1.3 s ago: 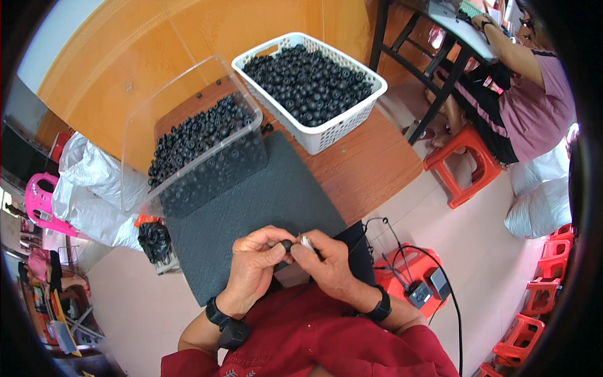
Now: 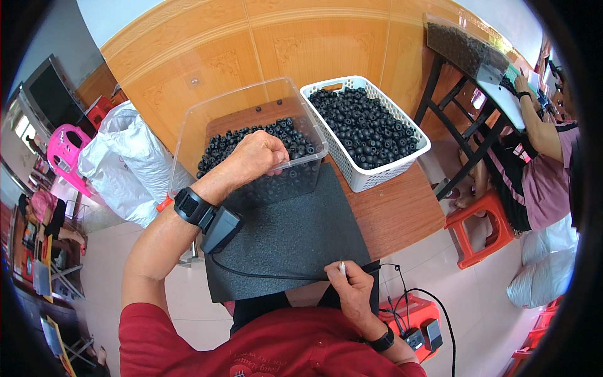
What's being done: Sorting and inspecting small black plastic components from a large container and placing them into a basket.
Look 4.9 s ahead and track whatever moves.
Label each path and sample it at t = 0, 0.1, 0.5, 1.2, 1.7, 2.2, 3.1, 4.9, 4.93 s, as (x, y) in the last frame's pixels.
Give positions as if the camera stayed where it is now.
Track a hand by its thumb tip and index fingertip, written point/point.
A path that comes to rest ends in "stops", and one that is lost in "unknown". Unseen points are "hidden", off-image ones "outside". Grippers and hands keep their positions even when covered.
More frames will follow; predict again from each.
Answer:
white utility knife: (342, 270) (341, 269) (340, 269) (335, 270) (335, 269) (341, 267) (332, 264) (321, 271) (321, 272)
small black plastic component: hidden hidden hidden hidden (285, 161) (286, 210) (312, 262) (305, 266) (305, 267)
left hand: (277, 160)/(280, 167) (274, 157)/(279, 162) (294, 157)/(298, 163) (304, 156)/(291, 168) (292, 175)/(288, 160) (285, 221)/(286, 205) (305, 267)/(313, 258) (296, 265)/(306, 261) (296, 265)/(306, 262)
right hand: (329, 273)/(325, 274) (328, 273)/(324, 274) (326, 274)/(324, 275) (322, 274)/(320, 277) (322, 274)/(319, 275) (327, 271)/(325, 269) (314, 268)/(315, 265) (300, 278)/(315, 264) (300, 279)/(315, 265)

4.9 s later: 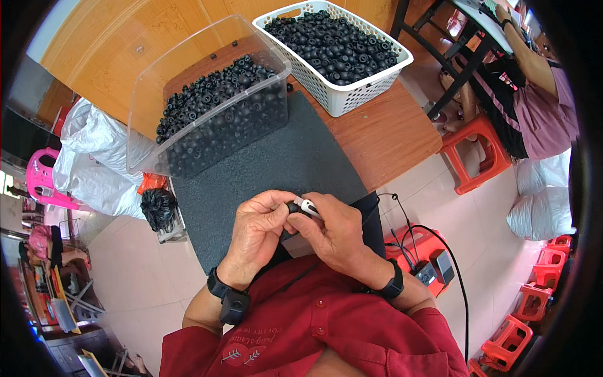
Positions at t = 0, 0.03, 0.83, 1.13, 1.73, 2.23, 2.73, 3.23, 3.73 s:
white utility knife: (312, 210) (312, 210) (318, 209) (315, 216) (319, 203) (317, 206) (314, 206) (327, 192) (338, 188)
small black plastic component: (292, 207) (292, 208) (291, 205) (296, 203) (296, 203) (293, 199) (294, 197) (322, 121) hidden
left hand: (281, 207)/(292, 201) (281, 208)/(292, 202) (279, 204)/(291, 201) (282, 203)/(294, 199) (288, 209)/(294, 196) (282, 202)/(293, 194) (286, 201)/(293, 192) (316, 123)/(319, 122) (321, 82)/(322, 78)
right hand: (289, 223)/(303, 203) (289, 223)/(303, 203) (292, 216)/(309, 197) (289, 223)/(301, 206) (300, 209)/(305, 213) (298, 213)/(300, 209) (294, 212)/(304, 204) (324, 199)/(321, 192) (336, 195)/(333, 185)

